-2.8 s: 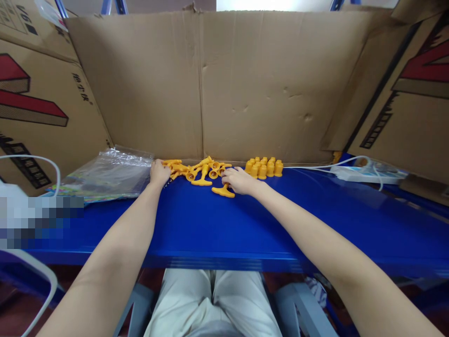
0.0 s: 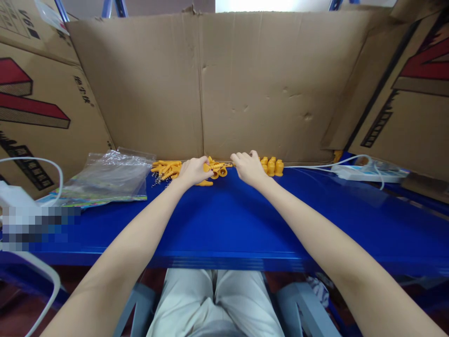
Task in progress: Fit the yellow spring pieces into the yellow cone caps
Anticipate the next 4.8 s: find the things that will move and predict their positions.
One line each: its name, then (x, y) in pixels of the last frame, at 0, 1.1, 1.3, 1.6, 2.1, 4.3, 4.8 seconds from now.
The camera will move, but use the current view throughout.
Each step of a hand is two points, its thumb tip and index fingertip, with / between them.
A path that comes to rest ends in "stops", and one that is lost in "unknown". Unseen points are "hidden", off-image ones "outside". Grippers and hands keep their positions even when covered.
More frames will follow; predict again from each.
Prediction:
yellow T-handle corkscrew: (210, 168) (166, 163) (166, 164) (164, 164) (164, 154) hidden hidden
yellow cone cap: (232, 164) (271, 165) (272, 165) hidden hidden hidden hidden
left hand: (211, 172)/(207, 164) (172, 169)/(171, 159) (172, 165)/(173, 159) (173, 167)/(173, 160) (174, 164)/(170, 154) (146, 173)/(147, 171) unknown
right hand: (239, 163)/(233, 161) (269, 171)/(271, 166) (270, 175)/(271, 166) (271, 162)/(270, 156) (251, 159)/(249, 158) (234, 180)/(228, 175) (226, 176)/(218, 162)

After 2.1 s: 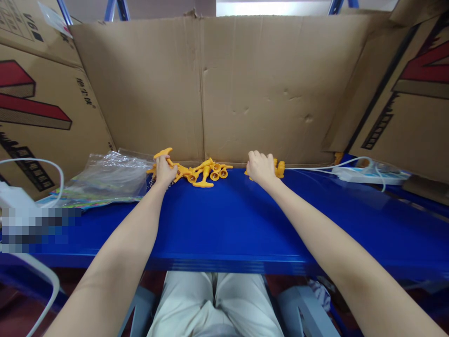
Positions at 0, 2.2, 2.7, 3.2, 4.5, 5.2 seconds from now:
yellow T-handle corkscrew: hidden hidden hidden (209, 164) (213, 167) (199, 163)
yellow cone cap: hidden hidden hidden (216, 167) (231, 166) (272, 160)
left hand: (175, 165)/(170, 156) (146, 174)/(147, 172) unknown
right hand: (252, 161)/(250, 159) (235, 181)/(229, 176) (226, 177)/(218, 163) (212, 171)/(215, 165) (235, 169)/(230, 167) (272, 163)/(274, 160)

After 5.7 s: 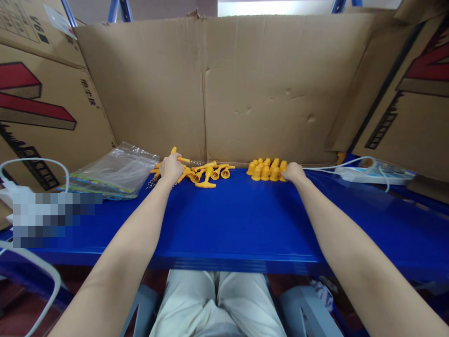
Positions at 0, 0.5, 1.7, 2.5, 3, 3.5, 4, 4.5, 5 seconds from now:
yellow T-handle corkscrew: (177, 156) (161, 155) hidden hidden hidden hidden hidden hidden hidden
left hand: (179, 162)/(181, 157) (168, 157)/(168, 152) (157, 167)/(154, 161) (175, 163)/(171, 157) (152, 170)/(143, 169) (168, 167)/(166, 164) (194, 166)/(195, 166) (203, 170)/(200, 166) (205, 148)/(205, 143)
right hand: (283, 175)/(283, 171) (283, 160)/(287, 156) (239, 181)/(235, 181) (239, 181)/(236, 182) (239, 181)/(236, 182) (239, 181)/(236, 182) (238, 181)/(235, 182) (238, 181)/(235, 181) (233, 176)/(229, 177)

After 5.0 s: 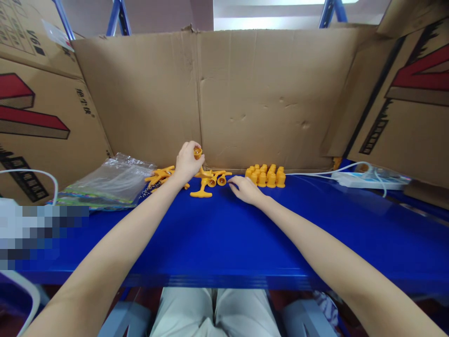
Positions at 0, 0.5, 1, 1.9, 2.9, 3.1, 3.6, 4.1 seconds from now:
yellow T-handle corkscrew: (200, 168) (210, 171) (210, 182) (213, 182) (210, 178) (210, 178) (214, 187) (216, 187)
yellow cone cap: (198, 152) (234, 177) (230, 183) (226, 175) (227, 174) (226, 174) (231, 173) (239, 167)
left hand: (201, 156)/(201, 150) (221, 183)/(231, 171) (206, 182)/(213, 171) (219, 184)/(216, 179) (217, 183)/(213, 178) (216, 182)/(213, 180) (221, 187)/(219, 192) (219, 188)/(222, 193)
right hand: (230, 183)/(225, 184) (227, 166)/(222, 169) (219, 186)/(215, 181) (232, 174)/(228, 176) (232, 176)/(225, 175) (232, 174)/(226, 175) (235, 171)/(231, 171) (243, 167)/(240, 165)

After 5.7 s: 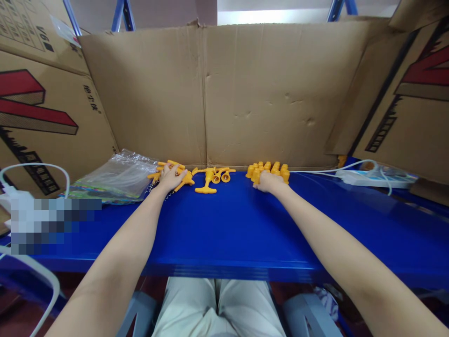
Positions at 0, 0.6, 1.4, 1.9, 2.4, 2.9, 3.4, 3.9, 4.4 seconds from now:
yellow T-handle corkscrew: (199, 171) (199, 171) (199, 172) (204, 165) (201, 157) (210, 166) (212, 170) (213, 168) (214, 177)
yellow cone cap: hidden hidden (215, 173) (217, 166) (216, 161) (229, 170) stops
left hand: (186, 171)/(180, 165) (178, 173)/(183, 169) (186, 177)/(186, 180) (190, 184)/(188, 182) (202, 171)/(204, 155) (207, 171)/(211, 162) (213, 175)/(214, 168) (211, 172)/(215, 159) (215, 180)/(215, 178)

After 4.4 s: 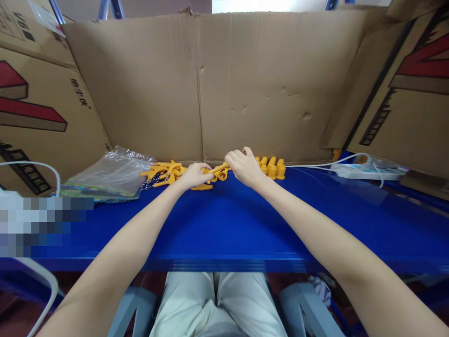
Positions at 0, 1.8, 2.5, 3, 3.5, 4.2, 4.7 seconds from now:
yellow T-handle corkscrew: (210, 172) hidden (170, 163) hidden hidden hidden hidden
yellow cone cap: (227, 166) (263, 164) hidden hidden hidden hidden hidden
yellow T-handle corkscrew: (203, 187) (203, 187) (207, 186) (207, 164) (209, 161) (210, 165) (198, 156)
yellow cone cap: (203, 172) (203, 172) (203, 173) (218, 159) (228, 163) (230, 163) (259, 141)
right hand: (231, 160)/(226, 163) (263, 163)/(264, 160) (246, 165)/(248, 166) (231, 166)/(226, 156) (228, 166)/(227, 162) (231, 163)/(229, 161) (258, 144)/(256, 139)

